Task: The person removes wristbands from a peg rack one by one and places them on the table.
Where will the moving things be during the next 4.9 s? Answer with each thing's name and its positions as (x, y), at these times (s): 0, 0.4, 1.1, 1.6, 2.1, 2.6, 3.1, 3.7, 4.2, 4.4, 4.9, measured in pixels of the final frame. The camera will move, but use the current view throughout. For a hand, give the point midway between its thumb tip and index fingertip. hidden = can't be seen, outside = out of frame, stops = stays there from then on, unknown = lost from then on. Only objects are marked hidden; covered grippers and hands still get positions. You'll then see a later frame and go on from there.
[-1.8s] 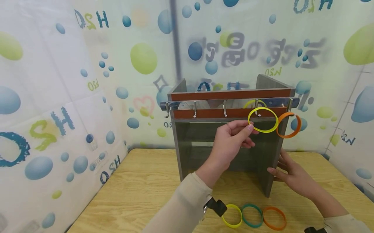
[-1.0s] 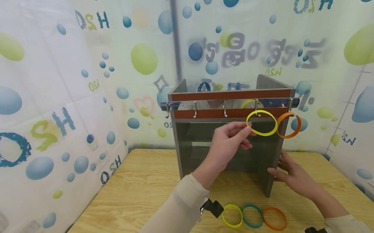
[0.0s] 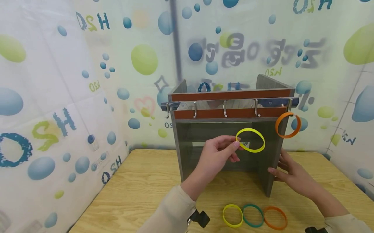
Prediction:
yellow wristband: (251, 140) (245, 145) (235, 153) (229, 156) (224, 164) (222, 177) (217, 195) (213, 208) (211, 212) stops
left hand: (238, 142) (233, 147) (224, 154) (219, 158) (214, 164) (212, 176) (207, 191) (204, 202) (202, 206) stops

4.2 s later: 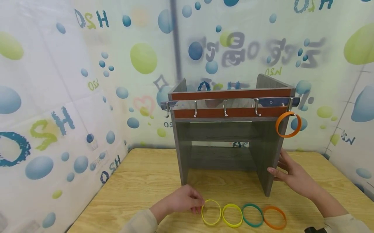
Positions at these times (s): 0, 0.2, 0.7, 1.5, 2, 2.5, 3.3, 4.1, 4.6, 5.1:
left hand: (202, 206) (201, 208) (204, 208) (205, 206) (210, 191) (227, 173) (268, 140) (276, 131) (275, 129) (276, 124)

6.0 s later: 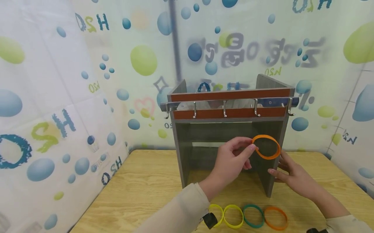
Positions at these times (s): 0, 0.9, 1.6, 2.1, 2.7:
orange wristband: (266, 147) (227, 167) (209, 184) (197, 196) (193, 210)
left hand: (252, 145) (216, 164) (200, 177) (188, 188) (186, 201)

